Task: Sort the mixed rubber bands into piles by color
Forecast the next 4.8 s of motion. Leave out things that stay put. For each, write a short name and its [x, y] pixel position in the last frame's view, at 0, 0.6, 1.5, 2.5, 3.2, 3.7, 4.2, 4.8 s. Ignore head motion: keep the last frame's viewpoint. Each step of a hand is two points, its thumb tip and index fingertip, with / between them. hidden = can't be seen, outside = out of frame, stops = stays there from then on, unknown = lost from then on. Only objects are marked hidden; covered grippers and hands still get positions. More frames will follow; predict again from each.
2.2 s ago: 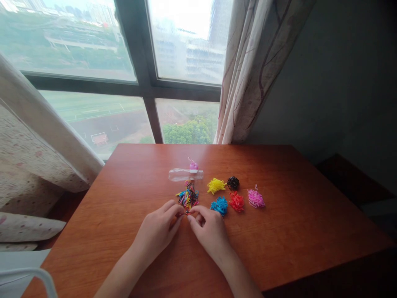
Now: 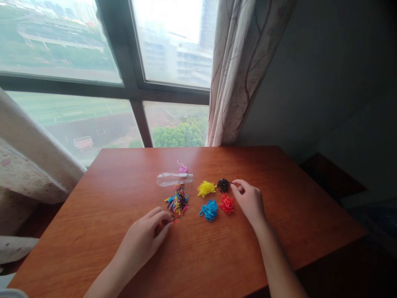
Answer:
red rubber band: [176, 220] [180, 219] [226, 201] hidden hidden hidden hidden hidden
black rubber band: hidden hidden hidden hidden hidden [177, 220] [196, 210] [228, 183]
red rubber band: hidden hidden hidden hidden hidden [175, 220] [184, 211] [186, 209]
left hand: [168, 223]/[170, 227] [172, 220]/[174, 224] [225, 202]/[225, 201] [166, 218]/[170, 219] [166, 219]/[171, 220] [170, 221]/[174, 224] [177, 220]/[182, 221] [184, 211]/[181, 217]
right hand: [233, 185]/[232, 184] [233, 189]/[230, 186] [234, 221]/[228, 216] [190, 222]/[186, 226] [182, 225]/[181, 225] [181, 225]/[179, 227] [201, 212]/[198, 213] [232, 184]/[231, 185]

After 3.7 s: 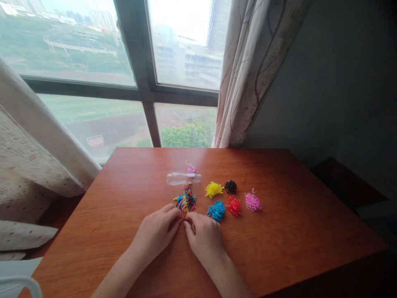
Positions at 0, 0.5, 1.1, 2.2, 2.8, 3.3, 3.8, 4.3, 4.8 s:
black rubber band: [185, 219] [204, 210] [236, 184] hidden hidden hidden hidden hidden hidden
red rubber band: [183, 218] [192, 210] [194, 208] [199, 213] [235, 200] hidden hidden hidden hidden
bunch of mixed-color rubber bands: [186, 201] [186, 201] [186, 201] [186, 201] [186, 201] [186, 201] [186, 201] [185, 200] [184, 210]
left hand: [179, 219]/[182, 222] [186, 218]/[190, 219] [192, 210]/[188, 215] [196, 212]/[196, 216] [233, 204]/[231, 206] [229, 203]/[228, 204] [178, 198]/[178, 195] [181, 201]/[184, 197] [177, 203]/[183, 195]
right hand: [189, 223]/[187, 225] [209, 211]/[206, 213] [240, 185]/[238, 187] [243, 186]/[240, 185] [250, 212]/[244, 209] [250, 212]/[244, 210] [211, 214]/[205, 212] [193, 198]/[192, 195] [195, 208]/[190, 204]

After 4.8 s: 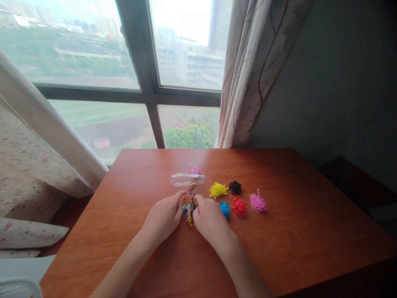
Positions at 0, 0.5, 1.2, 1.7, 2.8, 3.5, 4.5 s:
left hand: [182, 203]/[187, 195] [188, 194]/[190, 191] [183, 209]/[187, 206] [181, 222]/[183, 222] [181, 221]/[184, 221] [181, 221]/[183, 221] [184, 223]/[189, 220]
right hand: [199, 209]/[195, 205] [202, 208]/[197, 206] [204, 218]/[198, 211] [206, 227]/[202, 220] [201, 217]/[196, 216] [204, 227]/[201, 232] [204, 233]/[199, 236]

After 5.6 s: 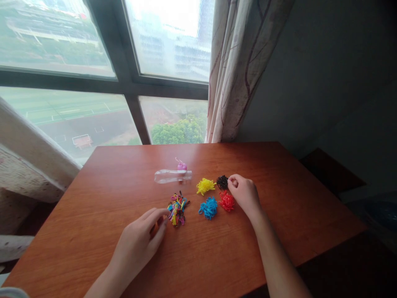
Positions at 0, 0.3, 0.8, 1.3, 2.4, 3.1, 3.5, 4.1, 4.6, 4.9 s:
yellow rubber band: hidden hidden hidden [174, 219] [173, 217] [199, 187] [204, 183] hidden hidden hidden
left hand: [165, 222]/[171, 215] [165, 221]/[171, 214] [165, 221]/[171, 215] [166, 225]/[170, 222] [165, 223]/[169, 222] [195, 190]/[198, 192] [200, 184]/[202, 186] [184, 191]/[186, 192] [169, 218]/[173, 218] [168, 221]/[173, 220]
right hand: [231, 181]/[229, 184] [233, 180]/[232, 183] [233, 181]/[231, 184] [227, 184]/[224, 186] [194, 226]/[187, 229] [194, 227]/[187, 229] [194, 228]/[187, 230] [194, 228]/[186, 230] [188, 225]/[187, 227] [190, 223]/[187, 227]

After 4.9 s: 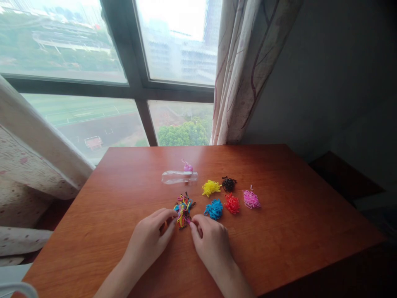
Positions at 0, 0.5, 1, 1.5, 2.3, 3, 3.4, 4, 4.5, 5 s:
black rubber band: [190, 223] [219, 202] [231, 181] hidden hidden hidden hidden hidden hidden hidden
yellow rubber band: hidden hidden hidden [181, 217] [180, 218] [183, 206] [206, 185] [205, 185] hidden hidden
left hand: [174, 220]/[179, 220] [175, 221]/[179, 221] [174, 222]/[178, 221] [174, 222]/[179, 221] [173, 224]/[176, 226] [180, 212]/[182, 213] [204, 186]/[202, 190] [201, 187]/[202, 187] [180, 210]/[182, 210] [173, 221]/[177, 221]
right hand: [196, 224]/[193, 228] [221, 204]/[218, 206] [236, 183]/[235, 185] [233, 188]/[230, 189] [199, 226]/[194, 231] [199, 229]/[193, 232] [199, 230]/[192, 232] [200, 230]/[192, 233] [198, 230]/[192, 232] [192, 224]/[188, 229]

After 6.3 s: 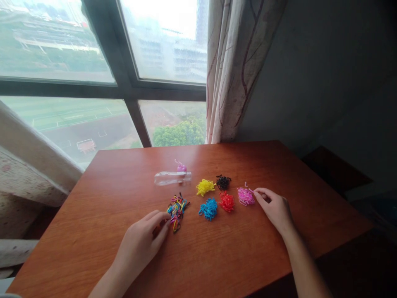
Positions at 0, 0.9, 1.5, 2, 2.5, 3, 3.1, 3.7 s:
right hand: [257, 193]/[255, 194] [251, 190]/[249, 191] [248, 191]/[246, 191] [195, 230]/[188, 233] [192, 234]/[185, 238] stops

